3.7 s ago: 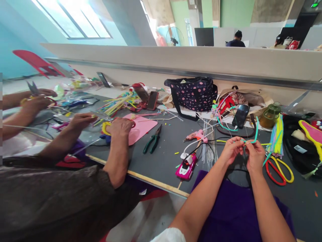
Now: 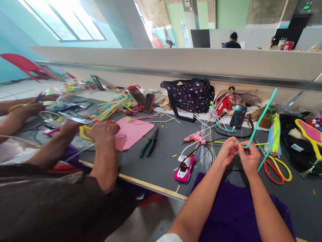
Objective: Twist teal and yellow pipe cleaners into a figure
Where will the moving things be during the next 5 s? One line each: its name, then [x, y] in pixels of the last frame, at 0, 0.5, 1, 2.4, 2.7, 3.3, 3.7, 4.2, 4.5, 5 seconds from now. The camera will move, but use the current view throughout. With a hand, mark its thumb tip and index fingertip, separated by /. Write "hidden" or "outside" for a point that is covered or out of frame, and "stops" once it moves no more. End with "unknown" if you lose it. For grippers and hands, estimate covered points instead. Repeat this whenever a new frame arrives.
teal pipe cleaner with thin wire: [253, 134] [253, 135] [255, 134] [258, 135] [258, 138] [258, 139] [256, 140] stops
left hand: [238, 145]/[235, 143] [239, 145]/[235, 142] [239, 144]/[237, 141] [243, 145]/[240, 146] [242, 143]/[243, 145] [242, 142]/[242, 143] [242, 142]/[241, 142] stops
right hand: [240, 146]/[239, 147] [240, 145]/[240, 146] [241, 144]/[241, 146] [244, 143]/[244, 144] [245, 143]/[246, 144] [246, 142]/[246, 142] [244, 142]/[244, 139] [244, 142]/[244, 142] [243, 143]/[243, 143] [242, 144]/[242, 144]

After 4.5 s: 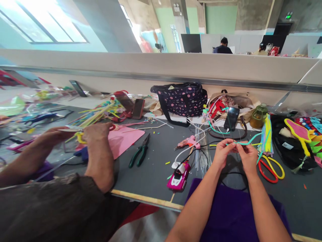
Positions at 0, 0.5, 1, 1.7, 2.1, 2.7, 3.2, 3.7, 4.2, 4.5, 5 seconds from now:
teal pipe cleaner with thin wire: [249, 143] [248, 143] [248, 142] [249, 146] [252, 149] [254, 159] [256, 159] [244, 167] [257, 160] [257, 149] [255, 148]

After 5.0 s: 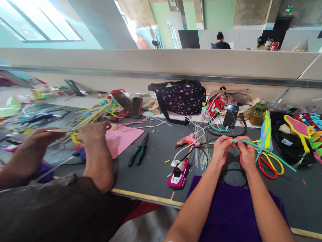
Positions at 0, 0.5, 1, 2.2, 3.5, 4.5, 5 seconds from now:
teal pipe cleaner with thin wire: [254, 145] [253, 144] [252, 144] [253, 141] [251, 133] [251, 133] [253, 129]
right hand: [238, 141]/[238, 142] [240, 141]/[240, 140] [241, 140]/[244, 134] [239, 140]/[239, 142] [239, 141]/[237, 142] [237, 143]/[236, 144] [235, 144]/[234, 145]

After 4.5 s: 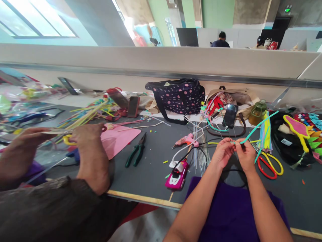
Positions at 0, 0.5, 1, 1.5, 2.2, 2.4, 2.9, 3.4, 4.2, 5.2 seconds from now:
beige felt piece: [285, 129] [285, 129] [285, 129] [285, 129] [285, 129] [285, 129] [285, 129] [285, 129] [285, 129] [287, 149]
right hand: [237, 143]/[235, 144] [235, 145]/[234, 145] [238, 142]/[237, 142] [238, 142]/[237, 144] [238, 143]/[237, 144] [238, 142]/[237, 144] [238, 142]/[236, 144] [237, 142]/[236, 143] [259, 141]/[256, 140] [286, 154]/[295, 146]

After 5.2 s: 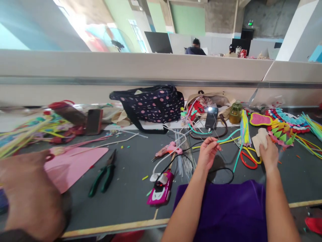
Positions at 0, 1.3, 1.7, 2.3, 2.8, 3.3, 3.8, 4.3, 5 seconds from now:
teal pipe cleaner with thin wire: [232, 135] [227, 140] [227, 141] [226, 140] [227, 139] [229, 137] [225, 131] [233, 136] [236, 167]
left hand: [217, 143]/[216, 141] [222, 145]/[220, 145] [222, 145]/[221, 145] [221, 146]/[219, 142] [220, 145]/[218, 140] [219, 144]/[215, 145] [221, 143]/[215, 144] [231, 155]/[224, 155] [238, 208]/[231, 200]
right hand: [262, 144]/[268, 136] [222, 143]/[223, 142] [221, 143]/[222, 143] [225, 140]/[225, 142] [224, 141]/[224, 142] [222, 143]/[222, 145] [223, 141]/[225, 143] [233, 156]/[230, 154] [239, 195]/[234, 195]

